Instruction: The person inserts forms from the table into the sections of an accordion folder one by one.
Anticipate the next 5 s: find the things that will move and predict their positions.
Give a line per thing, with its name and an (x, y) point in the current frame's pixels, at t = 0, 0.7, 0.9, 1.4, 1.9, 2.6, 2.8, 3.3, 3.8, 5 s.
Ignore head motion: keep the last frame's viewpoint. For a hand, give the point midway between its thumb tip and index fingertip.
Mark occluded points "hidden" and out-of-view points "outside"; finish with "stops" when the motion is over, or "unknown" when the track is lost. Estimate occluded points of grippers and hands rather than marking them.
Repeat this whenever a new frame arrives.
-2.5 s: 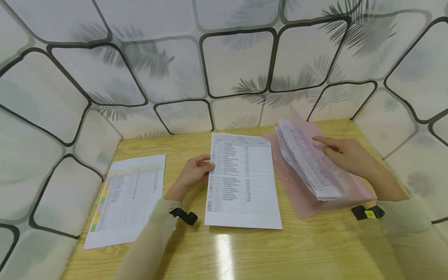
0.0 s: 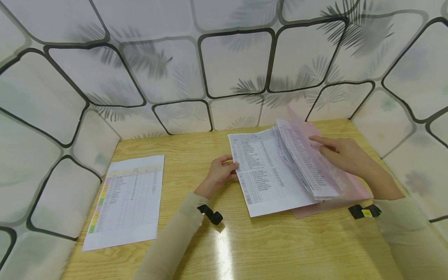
white form with gray table: (270, 170) (276, 168) (276, 169) (278, 170) (279, 171) (281, 173) (281, 173) (283, 173) (283, 173) (287, 172)
left hand: (238, 160) (247, 155) (247, 155) (253, 155) (259, 154) (265, 154) (267, 154) (271, 155) (274, 155) (278, 154)

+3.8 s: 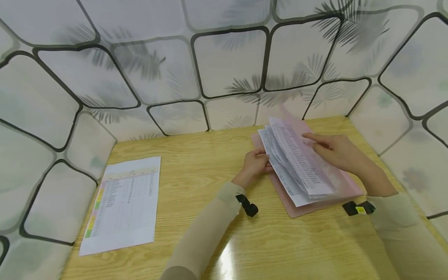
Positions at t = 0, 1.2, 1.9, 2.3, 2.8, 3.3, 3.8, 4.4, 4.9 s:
white form with multicolored stripe: (123, 204) (123, 204) (123, 204) (123, 204) (123, 204) (123, 204) (124, 205) (125, 203) (144, 202)
left hand: (271, 154) (275, 154) (245, 151) (212, 151) (171, 157) (132, 174) (111, 190) stops

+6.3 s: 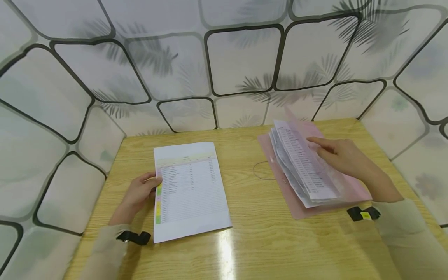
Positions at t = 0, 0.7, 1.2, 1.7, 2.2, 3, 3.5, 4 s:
white form with multicolored stripe: (190, 191) (212, 186) (231, 183) (240, 179) (242, 177) (243, 173) (247, 175) (254, 175)
left hand: (162, 175) (185, 170) (205, 166) (212, 163) (214, 160) (216, 158) (219, 158) (225, 160)

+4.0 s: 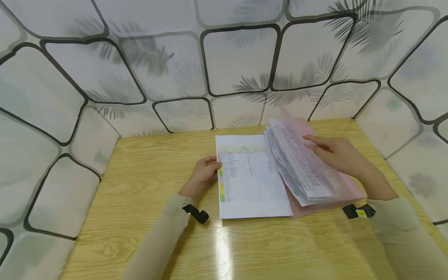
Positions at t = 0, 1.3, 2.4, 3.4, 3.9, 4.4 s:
white form with multicolored stripe: (251, 176) (265, 175) (268, 173) (272, 174) stops
left hand: (221, 160) (236, 163) (237, 160) (247, 159) (248, 160) (253, 158)

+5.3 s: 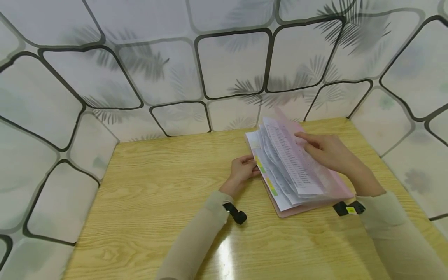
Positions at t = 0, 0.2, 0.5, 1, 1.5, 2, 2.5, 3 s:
left hand: (257, 159) (259, 158) (261, 158) (261, 156) (262, 158) (263, 157) (245, 157) unknown
right hand: (299, 139) (298, 139) (298, 138) (297, 137) (297, 137) (297, 138) (286, 141) unknown

